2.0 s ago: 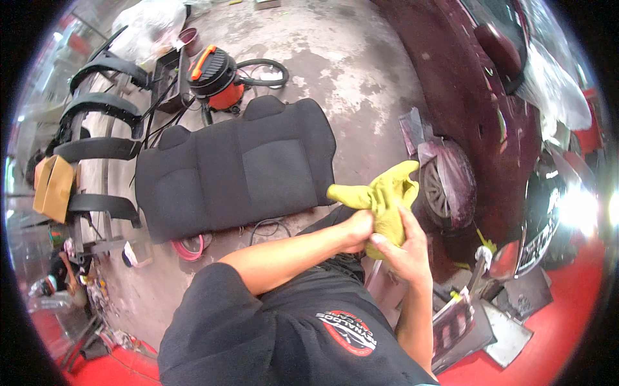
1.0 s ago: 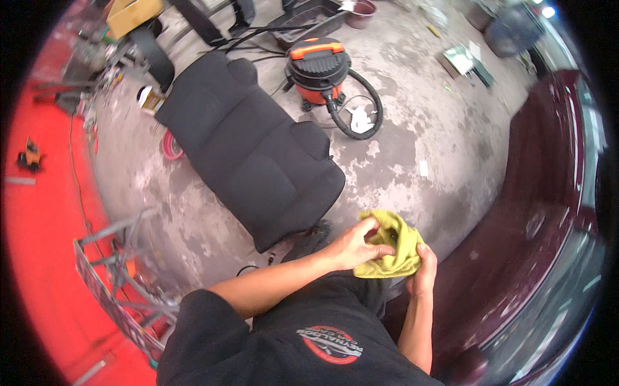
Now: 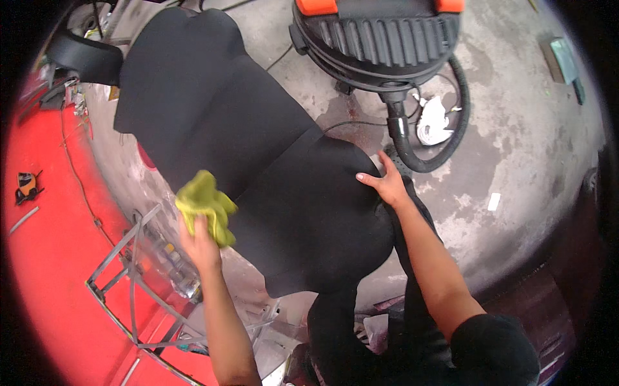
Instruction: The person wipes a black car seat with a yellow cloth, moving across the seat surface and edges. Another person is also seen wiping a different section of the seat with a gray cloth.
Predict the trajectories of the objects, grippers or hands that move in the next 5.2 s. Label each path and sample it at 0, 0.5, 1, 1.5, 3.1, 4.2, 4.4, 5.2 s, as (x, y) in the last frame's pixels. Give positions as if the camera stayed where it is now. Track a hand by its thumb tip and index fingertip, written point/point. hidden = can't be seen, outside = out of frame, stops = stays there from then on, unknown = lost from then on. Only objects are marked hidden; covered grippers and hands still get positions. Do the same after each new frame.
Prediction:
yellow microfiber cloth: (205, 205) (224, 72) (281, 98) (285, 117) outside outside (186, 383) (83, 309)
left hand: (201, 215)/(193, 200) (241, 82)/(226, 80) (308, 121)/(303, 120) (308, 134)/(304, 130) outside/(298, 385) outside outside/(177, 377) (87, 313)/(89, 301)
right hand: (359, 178)/(382, 153) (345, 177)/(352, 153) (347, 186)/(352, 163) (351, 183)/(358, 164) (401, 357)/(412, 345) (204, 378)/(199, 364) (185, 381)/(182, 371) (84, 321)/(82, 312)

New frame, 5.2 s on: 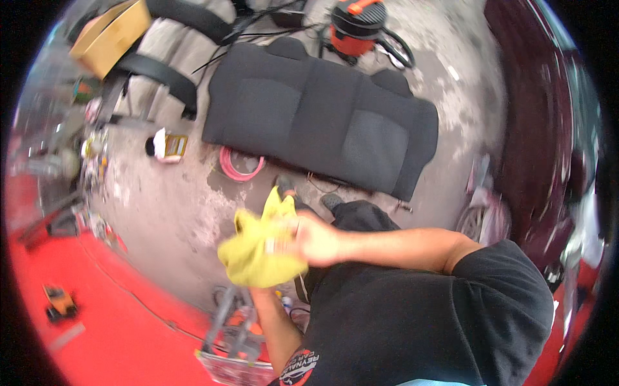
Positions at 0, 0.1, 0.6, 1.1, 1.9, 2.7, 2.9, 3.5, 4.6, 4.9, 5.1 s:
yellow microfiber cloth: (259, 247) (273, 202) (284, 144) (309, 132) (306, 137) stops
left hand: (262, 267)/(262, 246) (254, 249)/(256, 226) (282, 153)/(282, 143) (307, 140)/(305, 135) (315, 149)/(313, 139) stops
right hand: (277, 245)/(266, 236) (287, 183)/(290, 180) (302, 148)/(274, 143) (333, 147)/(351, 142) (325, 103)/(327, 101) (339, 221)/(337, 224) (356, 117)/(360, 116) (356, 104)/(357, 106) (343, 105)/(344, 106) (341, 104)/(342, 104) (346, 95)/(347, 96)

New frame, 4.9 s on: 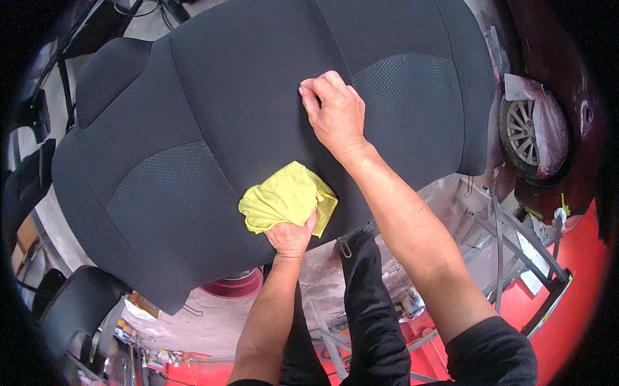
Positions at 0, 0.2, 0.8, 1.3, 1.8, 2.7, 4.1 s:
yellow microfiber cloth: (287, 198) (287, 198) (286, 199) (287, 198) (287, 199) (290, 199) (249, 233)
left hand: (311, 209)/(297, 188) (314, 208)/(299, 186) (313, 208)/(301, 188) (311, 207)/(296, 186) (312, 208)/(298, 186) (309, 205)/(296, 186) (221, 221)/(212, 234)
right hand: (305, 90)/(308, 89) (304, 63)/(307, 63) (335, 55)/(335, 60) (304, 89)/(308, 87) (358, 100)/(356, 105) (350, 137)/(355, 136) (361, 161)/(384, 147)

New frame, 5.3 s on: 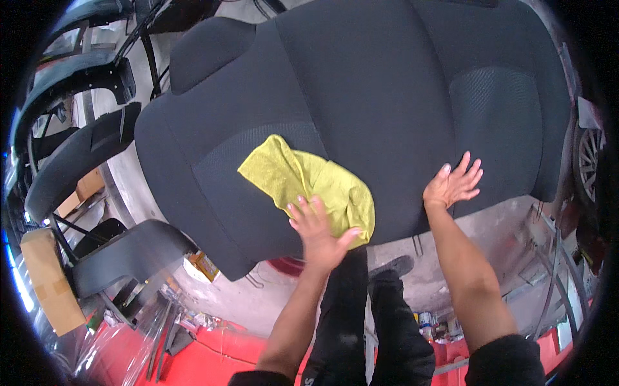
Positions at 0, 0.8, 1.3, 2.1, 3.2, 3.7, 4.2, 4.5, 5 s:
yellow microfiber cloth: (311, 188) (322, 137) (322, 137) (322, 137) (316, 155) (273, 74) (338, 29) (340, 7) outside
left hand: (342, 230)/(307, 206) (329, 181)/(313, 162) (269, 41)/(264, 40) (257, 24)/(254, 25) (354, 195)/(320, 162) (295, 93)/(277, 77) (338, 54)/(335, 32) (385, 2)/(378, 6) outside

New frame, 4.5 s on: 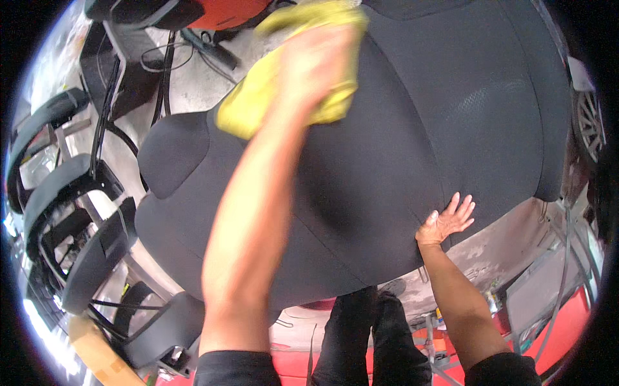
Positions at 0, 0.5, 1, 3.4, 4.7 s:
yellow microfiber cloth: (288, 72) (300, 56) (298, 231) (277, 74) (228, 136)
left hand: (340, 43)/(333, 45) (318, 27)/(305, 31) (315, 235)/(305, 225) (269, 52)/(263, 58) (232, 97)/(222, 90)

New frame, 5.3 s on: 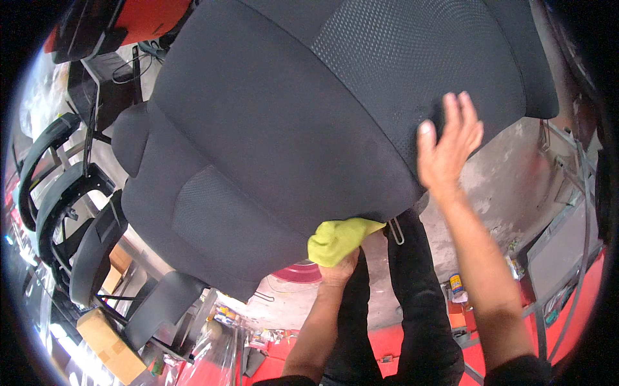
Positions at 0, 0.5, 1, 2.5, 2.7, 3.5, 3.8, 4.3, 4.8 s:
yellow microfiber cloth: (339, 239) (233, 159) (272, 205) (291, 194) (292, 189) (302, 173) (296, 173) (300, 167) (330, 215)
left hand: (358, 243)/(353, 229) (233, 166)/(214, 153) (284, 208)/(269, 202) (308, 191)/(297, 185) (310, 189)/(298, 180) (314, 184)/(310, 171) (303, 178)/(296, 166) (305, 173)/(297, 158) (309, 178)/(295, 164)
right hand: (422, 123)/(449, 94) (435, 120)/(451, 93) (423, 118)/(438, 93) (170, 194)/(169, 191) (165, 179)/(167, 172) (151, 171)/(133, 176) (164, 235)/(159, 232) (170, 241)/(169, 238) (180, 248)/(180, 244)

